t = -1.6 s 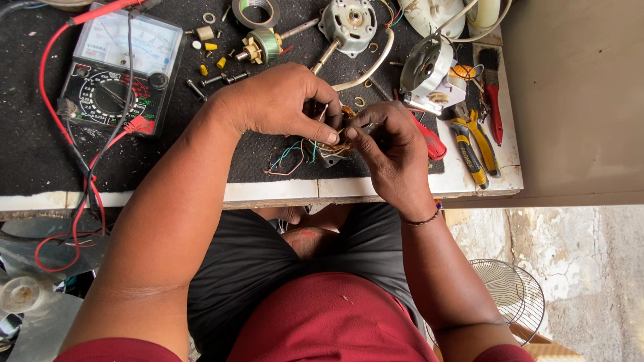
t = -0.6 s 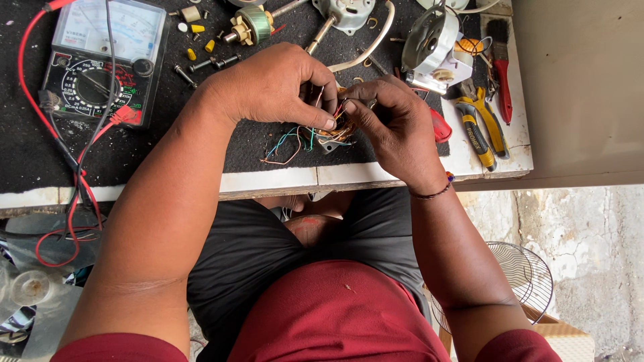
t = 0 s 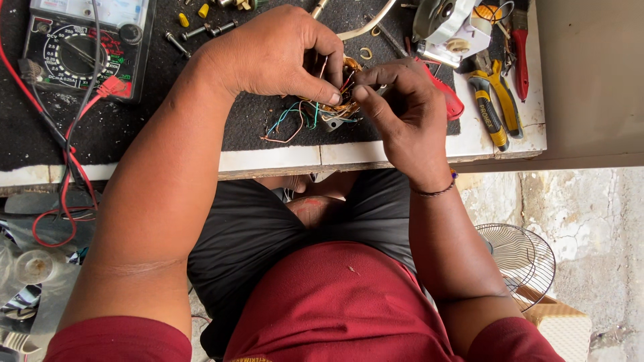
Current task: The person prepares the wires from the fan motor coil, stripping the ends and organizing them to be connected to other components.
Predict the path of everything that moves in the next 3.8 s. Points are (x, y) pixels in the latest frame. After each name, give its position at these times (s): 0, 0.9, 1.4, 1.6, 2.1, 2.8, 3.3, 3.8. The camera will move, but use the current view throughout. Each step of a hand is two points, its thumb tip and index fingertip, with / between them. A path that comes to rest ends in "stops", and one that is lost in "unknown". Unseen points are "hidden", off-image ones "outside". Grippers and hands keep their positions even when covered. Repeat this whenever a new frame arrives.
right hand: (358, 89)/(361, 85) (357, 83)/(362, 87) (353, 73)/(361, 80) (356, 71)/(360, 75) (359, 93)/(364, 99) (354, 83)/(361, 89) (361, 86)/(363, 90) (362, 78)/(368, 63)

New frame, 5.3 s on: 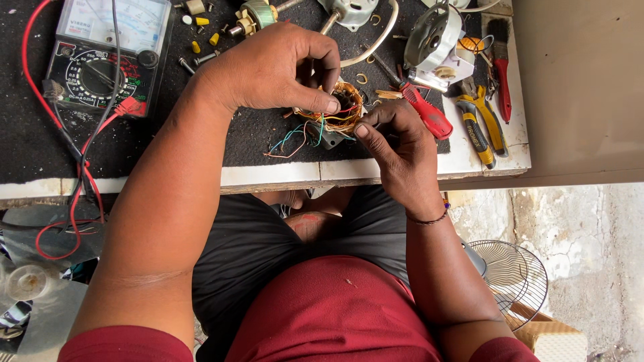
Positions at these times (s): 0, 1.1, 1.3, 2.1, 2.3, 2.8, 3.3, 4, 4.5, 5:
left hand: (334, 108)/(327, 93) (341, 117)/(342, 111) (339, 112)/(344, 105) (345, 123)/(350, 113) (344, 120)/(347, 113) (345, 111)/(349, 103) (344, 71)/(356, 61) (332, 137)/(340, 123) (333, 135)/(340, 135) (333, 137)/(338, 134)
right hand: (358, 127)/(368, 131) (369, 132)/(373, 122) (362, 130)/(365, 122) (362, 127)/(370, 120) (362, 129)/(369, 129) (363, 132)/(369, 137) (359, 146)/(369, 122) (355, 146)/(360, 137) (363, 138)/(364, 129) (373, 137)/(376, 124)

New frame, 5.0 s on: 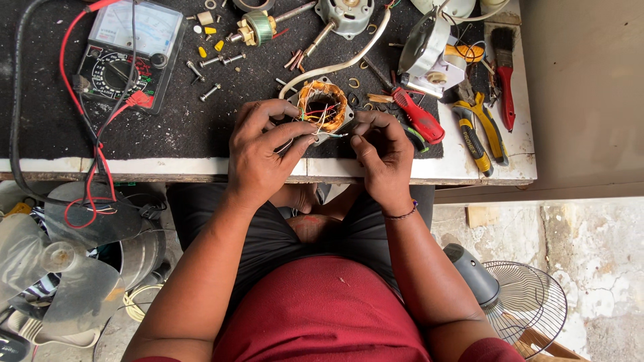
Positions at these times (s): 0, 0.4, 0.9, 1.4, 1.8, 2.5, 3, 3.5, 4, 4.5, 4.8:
copper-wound motor stator with lead wires: (322, 108) (320, 107) (316, 99) (312, 99) (313, 100) (313, 100) (316, 102) (319, 105) (311, 110) (285, 107) (280, 80)
bunch of short pinkish insulation sleeves: (296, 60) (296, 60) (296, 60) (296, 60) (293, 62) (282, 53) (354, 68) (371, 104) (373, 110) (346, 105) (341, 103)
left hand: (311, 131)/(314, 128) (314, 135)/(314, 130) (311, 130)/(311, 126) (309, 131)/(303, 129) (308, 132)/(302, 132) (310, 131)/(302, 131) (313, 134)/(307, 129) (338, 153)/(297, 73) (319, 148)/(281, 57) (293, 147)/(261, 58) (285, 112)/(245, 34)
right hand: (355, 135)/(358, 123) (359, 135)/(366, 120) (344, 85)/(344, 65) (297, 62)/(280, 55) (289, 63)/(285, 62) (284, 55)/(285, 46) (350, 73)/(358, 68) (370, 113)/(379, 107) (373, 119)/(379, 110) (347, 111)/(358, 105) (339, 107)/(350, 101)

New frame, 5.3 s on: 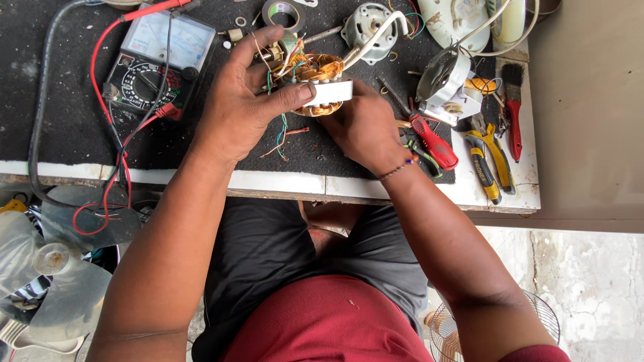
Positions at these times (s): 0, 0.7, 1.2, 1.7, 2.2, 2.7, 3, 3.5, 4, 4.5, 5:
copper-wound motor stator with lead wires: (319, 85) (310, 89) (318, 104) (334, 133) (325, 135) stops
short white sleeve tube: hidden (289, 123) (380, 117) (385, 126) (382, 135) (375, 127) stops
single thin pinkish insulation sleeve: hidden hidden hidden hidden hidden hidden hidden (369, 143) (372, 151) (362, 158) (359, 161)
left hand: (309, 94)/(284, 34) (298, 98)/(271, 40) (323, 137)/(294, 59) (331, 174)/(323, 96) (316, 172)/(310, 97) (309, 166)/(310, 114) (299, 157)/(292, 132) (303, 162)/(301, 129) (305, 156)/(305, 128) (295, 156)/(300, 135) (294, 142)/(298, 131)
right hand: (319, 112)/(331, 104) (298, 133)/(301, 120) (384, 129)/(389, 126) (387, 135)/(394, 128) (395, 141)/(396, 128) (382, 134)/(383, 128) (372, 143)/(377, 137) (375, 151)/(387, 146) (368, 153)/(363, 150) (355, 161)/(357, 153) (351, 164)/(355, 156)

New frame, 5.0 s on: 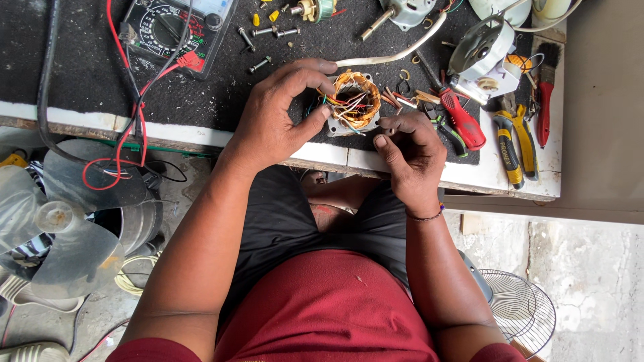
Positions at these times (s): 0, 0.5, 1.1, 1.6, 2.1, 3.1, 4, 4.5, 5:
single thin pinkish insulation sleeve: (387, 133) (354, 131) (347, 143) (357, 133) (362, 137) (345, 136) (354, 131) (355, 125) (356, 125)
left hand: (325, 105)/(331, 93) (331, 119)/(334, 98) (345, 126)/(351, 126) (335, 121)/(344, 125) (330, 123)/(338, 130) (336, 126)/(340, 131) (348, 132)/(335, 114) (346, 120)/(355, 108) (342, 116)/(344, 111)
right hand: (378, 135)/(383, 127) (360, 138)/(366, 135) (349, 153)/(351, 138) (372, 135)/(373, 128) (374, 140)/(375, 134) (353, 138)/(355, 123) (362, 129)/(361, 123) stops

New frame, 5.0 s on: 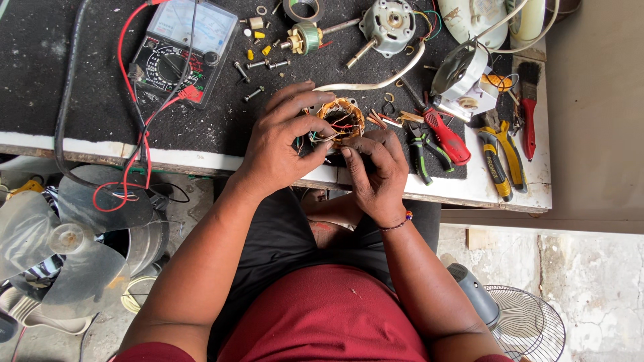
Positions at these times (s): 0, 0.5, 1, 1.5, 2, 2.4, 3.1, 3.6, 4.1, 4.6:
single thin pinkish insulation sleeve: (341, 146) (386, 134) (400, 133) (393, 132) (419, 130) (413, 134) (375, 140) (360, 143) (354, 143) (347, 143)
right hand: (347, 147)/(348, 140) (378, 145)/(397, 128) (404, 136)/(399, 131) (400, 138)/(402, 130) (426, 141)/(426, 133) (415, 144)/(421, 142) (370, 148)/(374, 139) (363, 151)/(370, 143) (360, 151)/(367, 144) (353, 153)/(359, 145)

